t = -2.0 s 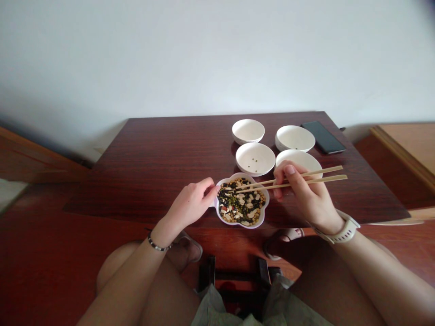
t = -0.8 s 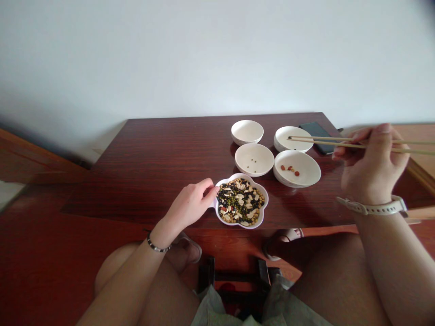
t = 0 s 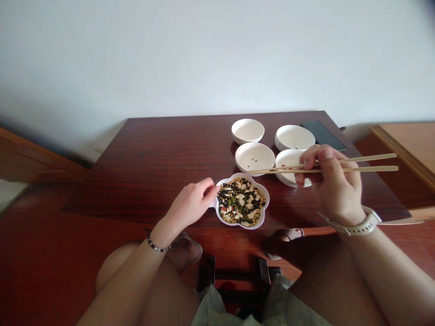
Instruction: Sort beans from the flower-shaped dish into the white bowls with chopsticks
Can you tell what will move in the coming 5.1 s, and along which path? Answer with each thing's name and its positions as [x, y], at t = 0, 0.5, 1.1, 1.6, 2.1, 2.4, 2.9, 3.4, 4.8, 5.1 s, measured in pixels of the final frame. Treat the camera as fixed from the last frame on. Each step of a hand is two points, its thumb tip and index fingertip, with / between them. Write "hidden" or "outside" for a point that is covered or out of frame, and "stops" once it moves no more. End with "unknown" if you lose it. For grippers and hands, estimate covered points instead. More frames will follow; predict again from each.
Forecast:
pair of wooden chopsticks: [321, 168] [290, 184] [296, 177] [291, 173] [340, 151] [368, 139] [355, 143] [292, 182] [305, 172] [320, 162]
black bean: hidden hidden hidden [240, 186] [279, 149] [299, 131] hidden hidden hidden hidden
right hand: [323, 149]/[309, 170] [281, 175]/[276, 192] [296, 160]/[289, 179] [298, 152]/[297, 169] unknown

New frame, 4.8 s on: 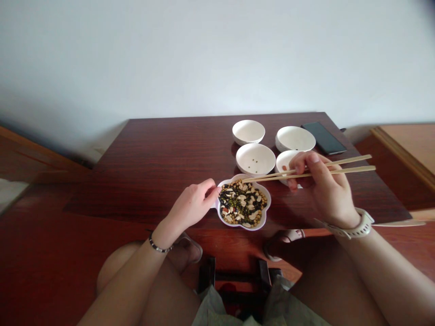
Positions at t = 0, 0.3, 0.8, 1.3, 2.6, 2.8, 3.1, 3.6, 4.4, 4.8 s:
pair of wooden chopsticks: [306, 172] [321, 162] [305, 175] [307, 174] [299, 178] [299, 178] [298, 179] [295, 181] [324, 166] [315, 172]
right hand: [310, 155]/[300, 175] [325, 144]/[314, 163] [298, 162]/[289, 180] [299, 162]/[291, 181] [293, 164]/[285, 183] [292, 165]/[286, 183] [293, 165]/[286, 183] [288, 168]/[282, 187] [323, 149]/[310, 166] [314, 155]/[302, 175]

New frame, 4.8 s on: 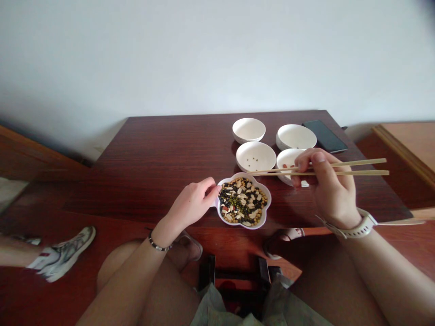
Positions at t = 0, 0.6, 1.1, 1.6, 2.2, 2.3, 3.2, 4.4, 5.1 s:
pair of wooden chopsticks: [316, 170] [292, 184] [289, 186] [289, 186] [288, 186] [287, 186] [286, 186] [289, 186] [330, 163]
right hand: [316, 153]/[303, 174] [287, 170]/[280, 190] [282, 174]/[276, 193] [285, 173]/[277, 194] [284, 172]/[277, 191] [283, 173]/[275, 191] [282, 175]/[274, 192] [284, 173]/[277, 190] [329, 148]/[311, 165]

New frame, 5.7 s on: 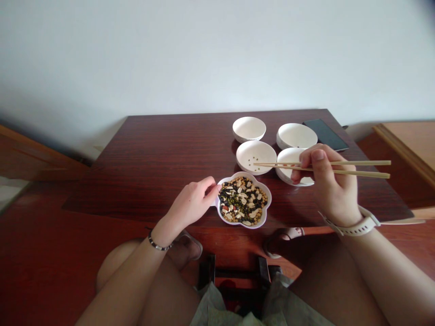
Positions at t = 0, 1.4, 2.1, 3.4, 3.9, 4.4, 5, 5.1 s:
pair of wooden chopsticks: [322, 167] [285, 187] stops
right hand: [317, 151]/[304, 171] [279, 176]/[274, 192] stops

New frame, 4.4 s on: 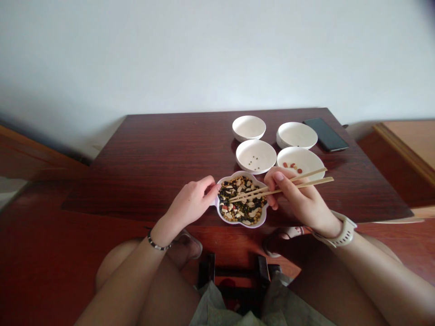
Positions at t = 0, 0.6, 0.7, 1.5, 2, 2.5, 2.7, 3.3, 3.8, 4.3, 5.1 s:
pair of wooden chopsticks: [281, 187] [281, 188] [280, 188] [279, 188] [284, 186] [285, 186] [286, 186] [284, 186] [284, 185] [289, 183] [285, 185]
right hand: [276, 175]/[271, 192] [276, 175]/[271, 191] [275, 175]/[270, 191] [274, 176]/[270, 193] [278, 173]/[273, 191] [279, 174]/[275, 191] [280, 173]/[277, 192] [278, 174]/[274, 190] [278, 175]/[272, 190] [284, 169]/[278, 187] [281, 172]/[274, 189]

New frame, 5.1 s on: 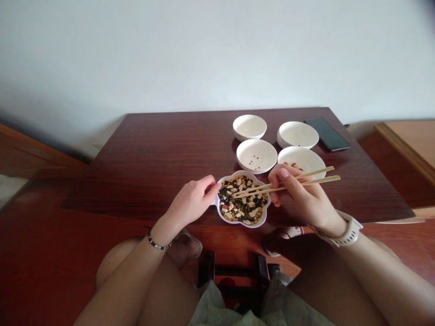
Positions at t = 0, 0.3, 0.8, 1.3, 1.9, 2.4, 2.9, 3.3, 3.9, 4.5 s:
pair of wooden chopsticks: [285, 185] [290, 184] [372, 156] [371, 162] [309, 184] [295, 184] [324, 174] [353, 159] [349, 165] [300, 175]
pale peanut piece: hidden [236, 195] [298, 154] [293, 173] hidden hidden hidden hidden hidden hidden
pale peanut piece: hidden hidden hidden hidden hidden hidden [249, 181] [285, 159] hidden hidden
right hand: [281, 172]/[274, 189] [285, 169]/[279, 188] [404, 139]/[393, 157] [384, 147]/[372, 161] [304, 167]/[297, 188] [291, 170]/[284, 190] [325, 156]/[315, 179] [369, 145]/[358, 158] [359, 147]/[348, 165] [296, 160]/[287, 179]

